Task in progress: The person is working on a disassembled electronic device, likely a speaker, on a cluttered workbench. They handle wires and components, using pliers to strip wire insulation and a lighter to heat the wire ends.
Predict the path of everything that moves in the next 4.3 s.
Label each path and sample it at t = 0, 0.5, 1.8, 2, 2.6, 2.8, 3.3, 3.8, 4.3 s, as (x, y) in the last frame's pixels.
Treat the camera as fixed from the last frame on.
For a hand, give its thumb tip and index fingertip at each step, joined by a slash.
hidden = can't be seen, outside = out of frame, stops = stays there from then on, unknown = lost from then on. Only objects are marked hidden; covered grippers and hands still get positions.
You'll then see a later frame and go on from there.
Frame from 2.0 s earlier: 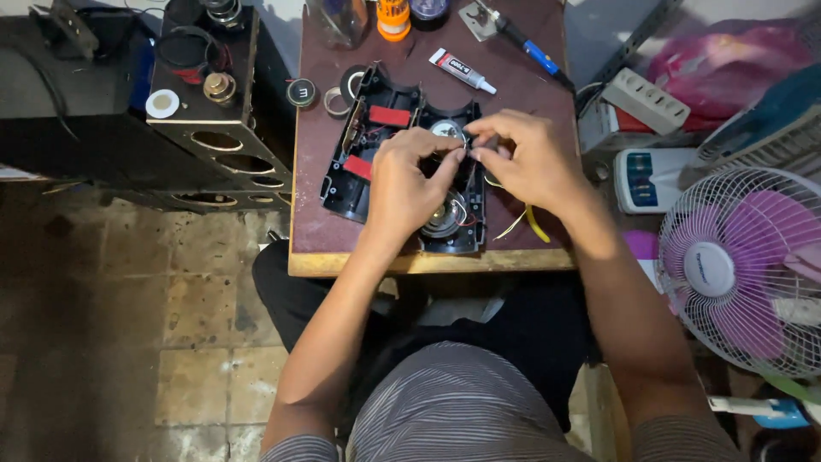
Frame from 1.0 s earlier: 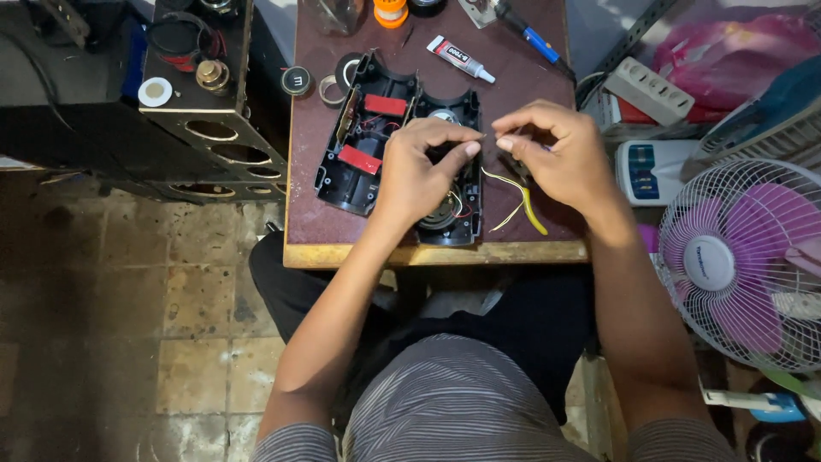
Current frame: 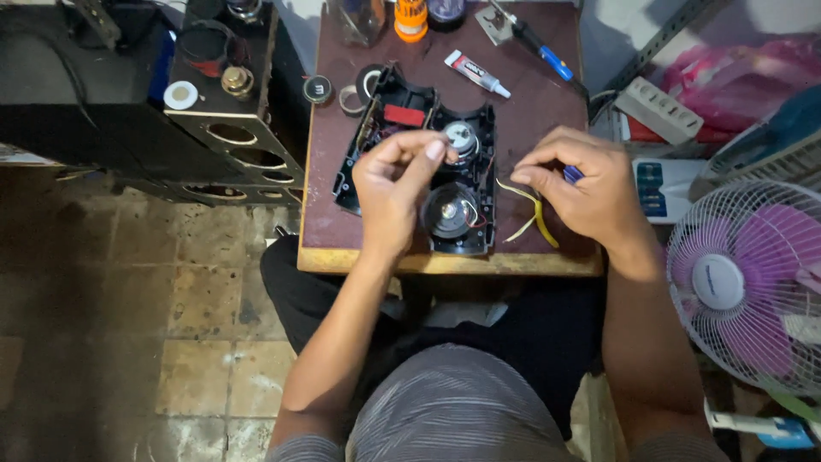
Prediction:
left hand: (444, 145)/(446, 133) (437, 162)/(438, 172) outside outside outside outside outside outside outside
right hand: (509, 165)/(515, 169) (548, 133)/(549, 147) (571, 122)/(571, 127) (571, 121)/(571, 123) (554, 120)/(555, 123) (559, 123)/(559, 125) (575, 123)/(573, 125) (585, 95)/(579, 112) (569, 61)/(564, 72)

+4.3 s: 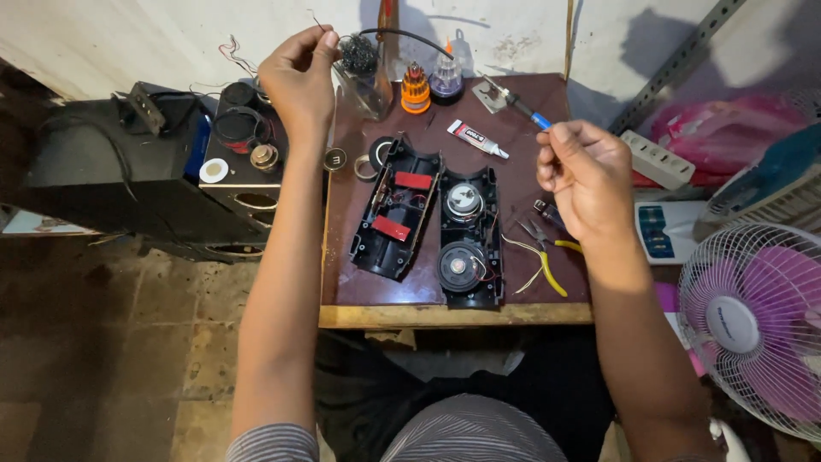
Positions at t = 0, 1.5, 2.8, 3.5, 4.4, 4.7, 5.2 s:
thin dark wire: (321, 26) (455, 72) (349, 198) (354, 185) (384, 174) (419, 169) (493, 211)
left hand: (332, 36)/(331, 29) (454, 76)/(452, 62) (342, 196)/(338, 188) (349, 192)/(348, 184) (383, 174)/(377, 165) (409, 162)/(420, 157) (492, 187)/(493, 195)
right hand: (554, 131)/(550, 140) (534, 80)/(534, 98) outside/(379, 25) (374, 51)/(396, 77) (393, 189)/(407, 167) (433, 170)/(443, 180) (480, 233)/(498, 241)

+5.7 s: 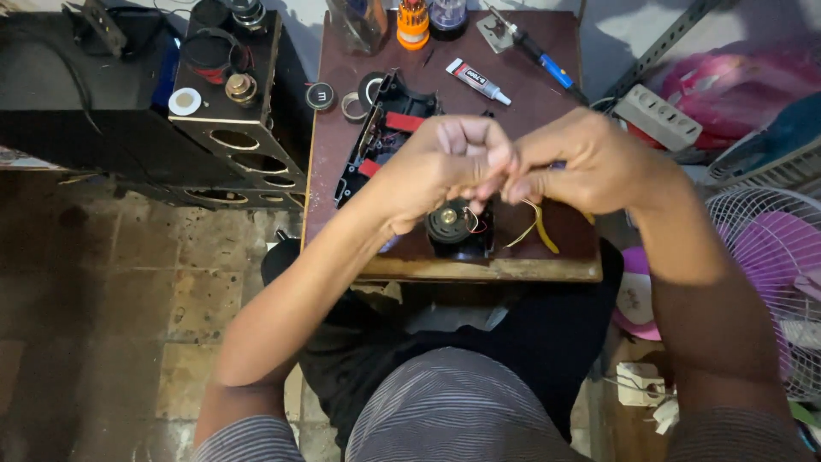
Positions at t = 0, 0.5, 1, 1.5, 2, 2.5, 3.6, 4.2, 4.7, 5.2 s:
thin dark wire: (509, 175) (496, 152) (491, 144) (497, 134) (479, 144) (480, 145) (487, 153) (487, 154) (483, 154) (480, 151)
left hand: (512, 152)/(510, 167) (476, 130)/(488, 135) (449, 115)/(455, 126) (448, 106)/(449, 64) (456, 131)/(449, 98) (450, 128)/(442, 107) (473, 160)/(480, 145) (474, 162)/(483, 150) (478, 166)/(484, 153) (468, 151)/(470, 138)
right hand: (498, 197)/(516, 205) (523, 171)/(512, 168) (547, 156)/(536, 156) (533, 161)/(524, 165) (532, 155)/(524, 153) (518, 172)/(510, 170) (499, 159)/(499, 140) (495, 138)/(496, 145) (489, 146)/(494, 151) (497, 162)/(497, 151)

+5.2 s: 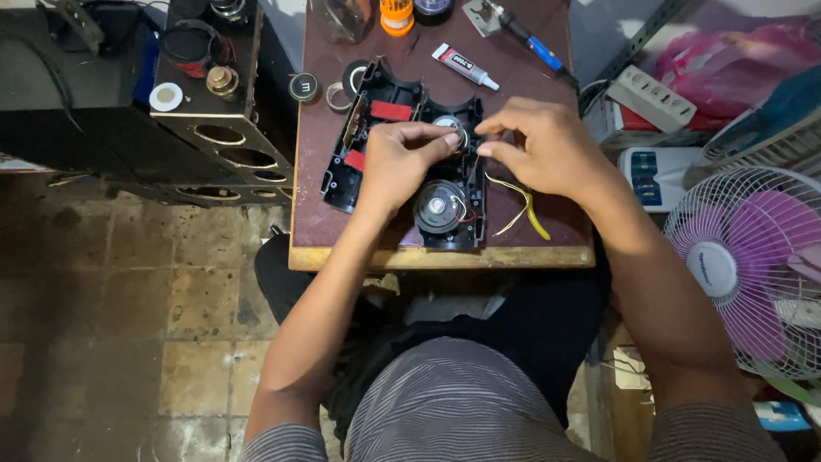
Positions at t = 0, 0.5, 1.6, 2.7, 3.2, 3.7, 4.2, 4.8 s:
thin dark wire: (467, 139) (474, 149) (488, 150) (489, 153) (483, 152) (489, 156) stops
left hand: (455, 139)/(456, 125) (463, 144)/(468, 130) (476, 152)/(486, 146) (482, 153)/(486, 148) (482, 156)/(488, 153) (484, 161)/(489, 153) (483, 160)/(489, 156) (482, 161)/(494, 162)
right hand: (485, 149)/(484, 137) (493, 153)/(487, 148) (495, 148)/(492, 141) (498, 151)/(491, 148) (504, 136)/(497, 154) (495, 146)/(500, 154) stops

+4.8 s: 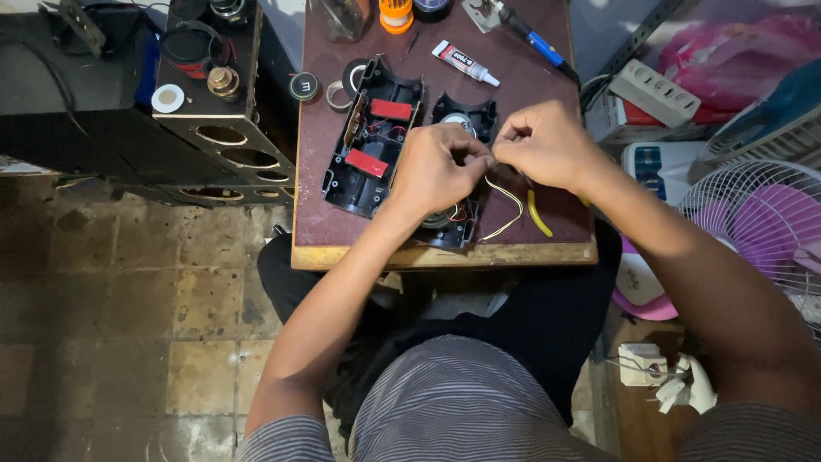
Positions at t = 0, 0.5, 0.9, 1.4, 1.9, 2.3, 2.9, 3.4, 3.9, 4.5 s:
right hand: (494, 144)/(498, 153) (505, 140)/(498, 151) (500, 145)/(505, 152) (492, 153)/(490, 152) (505, 138)/(501, 146) (497, 144)/(502, 152) (497, 142)/(495, 133) (504, 138)/(503, 151) (491, 155)/(495, 156) (507, 136)/(502, 144)

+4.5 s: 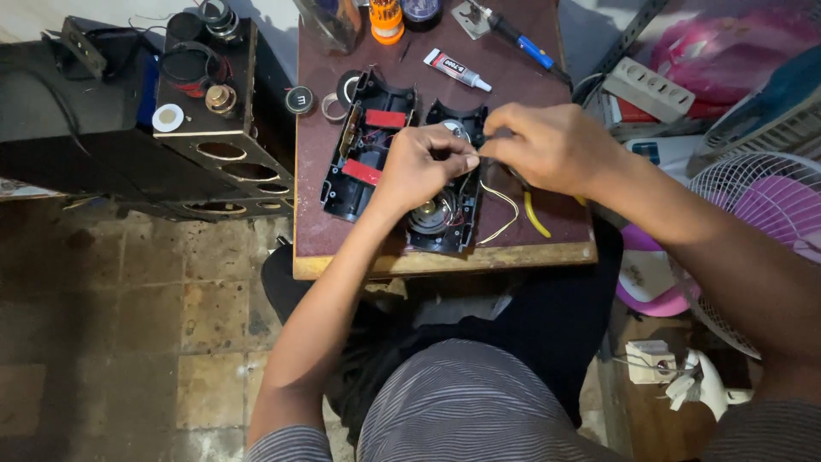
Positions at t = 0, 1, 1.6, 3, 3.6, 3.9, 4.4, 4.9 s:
right hand: (497, 138)/(493, 147) (488, 154)/(487, 155) (498, 139)/(482, 149) (497, 150)/(489, 151) (500, 160)/(493, 163) (499, 157)/(495, 156) (501, 155)/(496, 155) (498, 146)/(496, 138)

